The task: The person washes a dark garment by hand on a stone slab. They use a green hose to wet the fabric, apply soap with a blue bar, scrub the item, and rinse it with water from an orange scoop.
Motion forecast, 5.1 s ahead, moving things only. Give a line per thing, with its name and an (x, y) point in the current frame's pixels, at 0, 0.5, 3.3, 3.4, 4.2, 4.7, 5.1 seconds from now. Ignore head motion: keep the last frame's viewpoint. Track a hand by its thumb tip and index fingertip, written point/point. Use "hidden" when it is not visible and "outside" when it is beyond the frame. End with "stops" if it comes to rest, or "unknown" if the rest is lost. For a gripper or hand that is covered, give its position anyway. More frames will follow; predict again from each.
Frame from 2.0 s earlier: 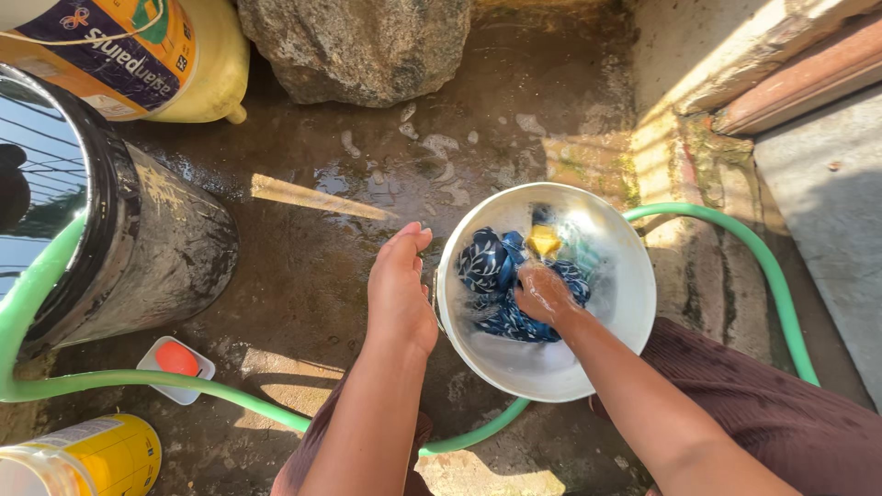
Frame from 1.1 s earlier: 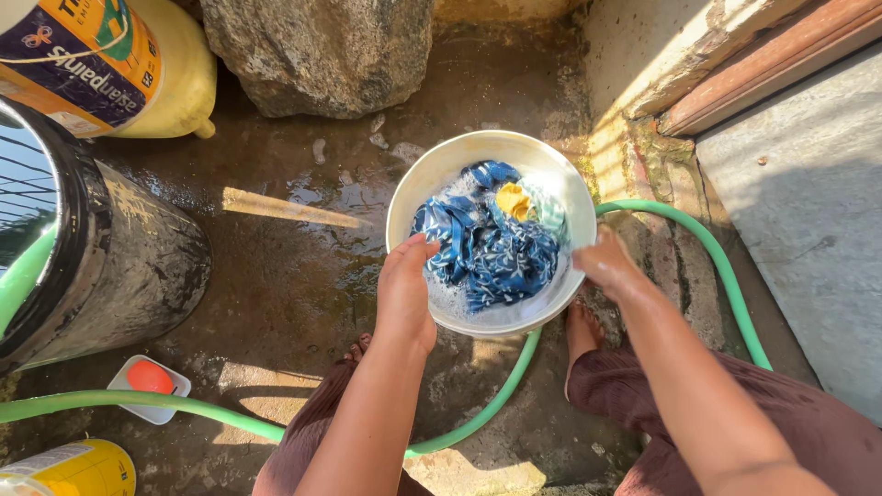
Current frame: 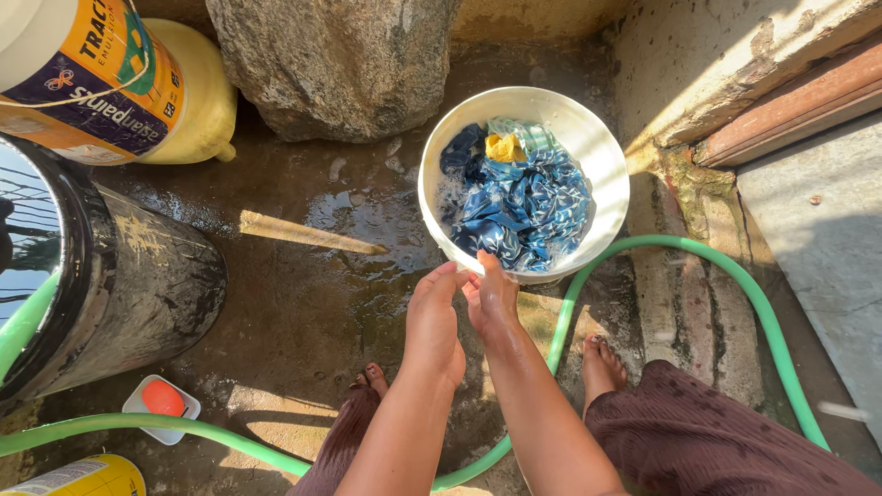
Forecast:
white plastic bucket of blue patterned laundry: (524, 185) (563, 160) (562, 168) stops
grey ridged stone slab: (333, 63) (333, 63) (291, 16) (282, 49) (369, 279) (375, 265) (369, 270)
left hand: (455, 276)/(452, 264) (401, 285)/(398, 266) unknown
right hand: (485, 257)/(481, 258) (627, 208)/(648, 199) outside (336, 34)/outside (446, 360)/(450, 348) (455, 355)/(459, 348) (456, 363)/(457, 352)

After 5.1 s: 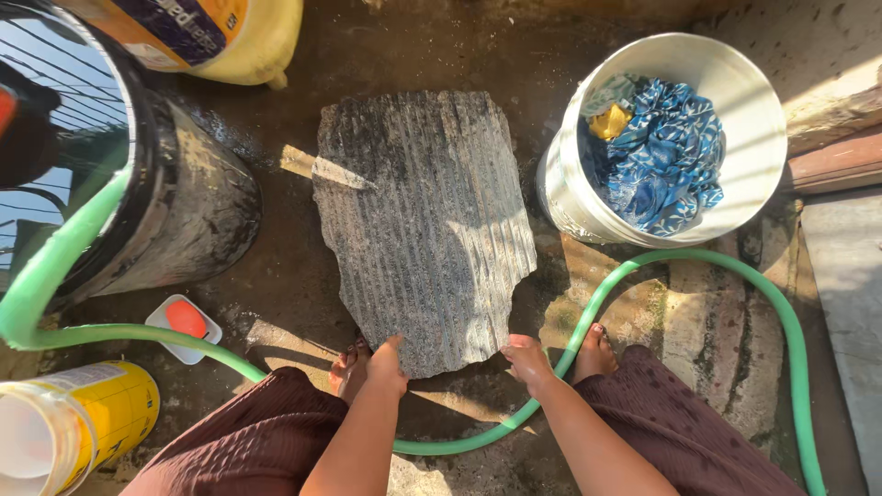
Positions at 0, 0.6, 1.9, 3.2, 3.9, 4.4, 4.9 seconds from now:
grey ridged stone slab: (425, 231) (445, 237) stops
blue soap bar: hidden outside outside outside outside outside (527, 409)
scrub brush with green and white bristles: hidden outside outside outside outside outside (493, 444)
left hand: (400, 330)/(395, 344) outside outside (29, 344)/(58, 332) (79, 396)/(102, 380) (9, 362)/(47, 341) (167, 285)/(195, 274)
right hand: (501, 344)/(502, 334) (484, 367)/(482, 349) outside (101, 423)/(122, 394) outside outside (500, 423)/(524, 405)

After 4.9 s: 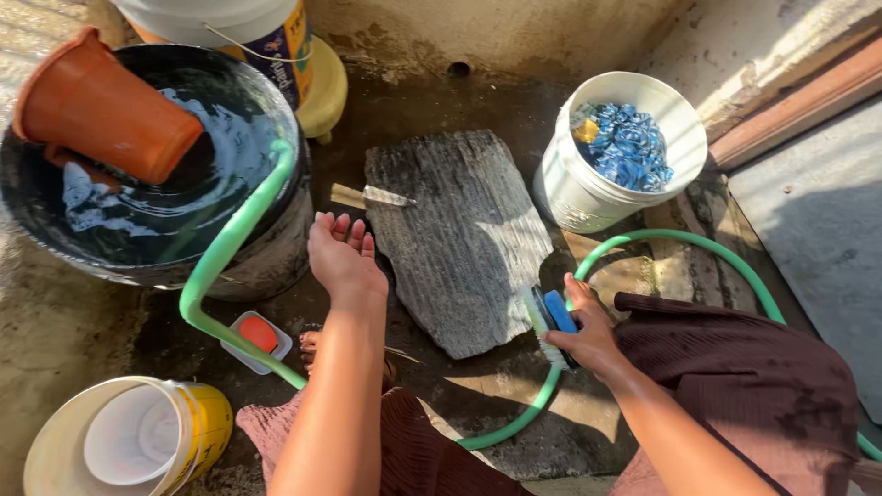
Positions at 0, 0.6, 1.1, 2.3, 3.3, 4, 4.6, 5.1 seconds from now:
blue soap bar: (560, 313) (571, 283) (508, 259) stops
scrub brush with green and white bristles: (544, 328) (554, 338) (554, 358) stops
black garment with red stripe: outside outside outside outside outside outside outside (408, 162)
left hand: (317, 218)/(328, 216) (436, 161)/(443, 167) (464, 161)/(468, 168) (432, 170)/(433, 172) (369, 183)/(373, 184) (384, 183)/(388, 184) (362, 191)/(365, 191) (414, 151)/(432, 155)
right hand: (542, 329)/(556, 313) (556, 296)/(579, 290) (595, 151)/(617, 134) (613, 160)/(613, 157) (326, 179)/(318, 150) outside outside (537, 243)/(524, 236)

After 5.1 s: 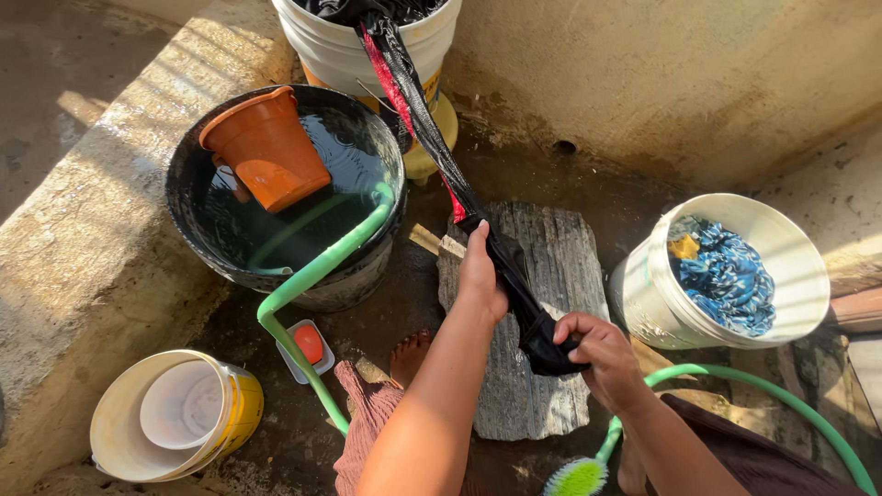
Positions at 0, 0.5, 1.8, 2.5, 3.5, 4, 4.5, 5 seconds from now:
black garment with red stripe: (475, 227) (464, 176) (567, 296) (553, 329) (551, 318) (570, 280) (562, 273) (638, 291)
left hand: (481, 230)/(498, 236) (537, 293)/(529, 288) (576, 290)/(569, 291) (571, 320)/(541, 291) (555, 277)/(554, 277) (542, 228)/(594, 231) (581, 280)/(567, 280) (680, 373)/(669, 336)
right hand: (576, 350)/(565, 339) (503, 203)/(497, 200) (607, 282)/(601, 253) (590, 308)/(578, 289) (581, 286)/(571, 287) (600, 278)/(588, 269) (558, 306)/(541, 297) (621, 274)/(617, 249)

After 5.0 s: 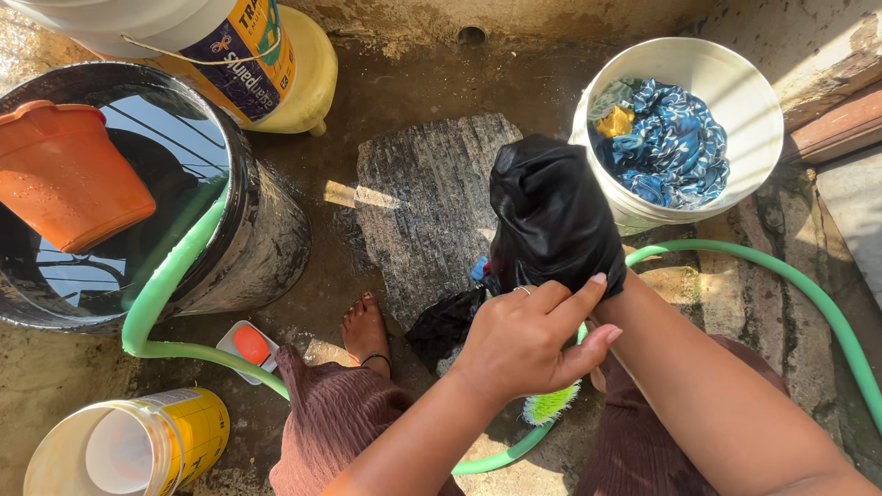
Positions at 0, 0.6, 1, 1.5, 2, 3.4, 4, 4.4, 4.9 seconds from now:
black garment with red stripe: (549, 227) (521, 259) (545, 247) (451, 213) (455, 254) (451, 194) (420, 244) (503, 238) (485, 258)
left hand: (601, 322)/(585, 278) (434, 196)/(430, 190) (457, 215)/(465, 196) (317, 170)/(324, 170) (456, 245)/(445, 195) (453, 227)/(387, 162) (359, 220)/(348, 232) (463, 248)/(459, 274) (475, 202)/(475, 223)
right hand: (522, 214)/(516, 182) (493, 234)/(466, 219) (482, 252)/(479, 177) (524, 193)/(485, 192) (494, 240)/(460, 211) (493, 229)/(478, 175) (516, 210)/(528, 214) (539, 169)/(522, 148) (529, 259)/(507, 255)

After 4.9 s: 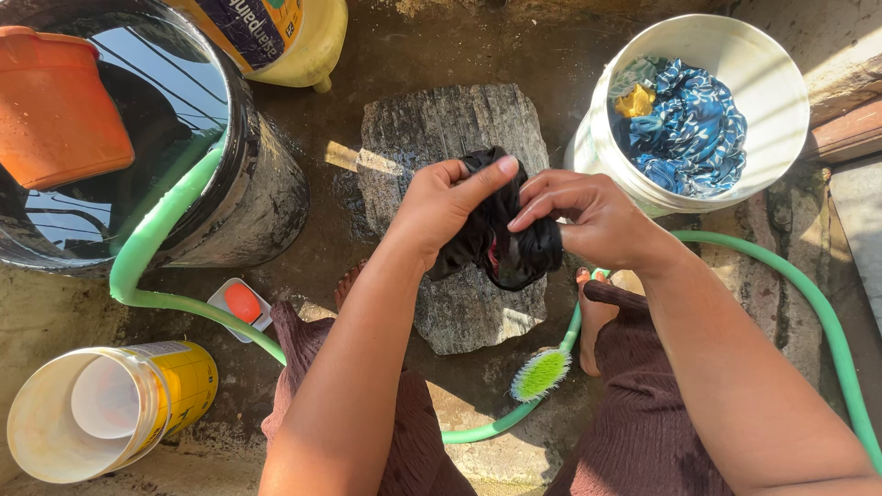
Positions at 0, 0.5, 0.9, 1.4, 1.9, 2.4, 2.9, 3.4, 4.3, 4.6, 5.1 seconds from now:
black garment with red stripe: (499, 227) (507, 211) (499, 163) (525, 174) (531, 222) (505, 237) (457, 191) (492, 192) (488, 205) (514, 168) (492, 235)
left hand: (495, 167)/(491, 190) (486, 198)/(481, 214) (410, 162)/(384, 151) (524, 222)/(494, 212) (511, 222)/(472, 206) (500, 168)/(501, 195) (460, 171)/(475, 123) (462, 187)/(450, 98) (465, 194)/(444, 114) (490, 189)/(480, 199) (477, 166)/(479, 191)
right hand: (545, 232)/(523, 226) (556, 189)/(542, 148) (603, 162)/(602, 135) (560, 186)/(542, 128) (545, 166)/(569, 168) (529, 208)/(539, 198) (566, 196)/(557, 180) (568, 189)/(567, 166) (555, 181)/(553, 166) (621, 132)/(624, 122) (539, 211)/(517, 205)

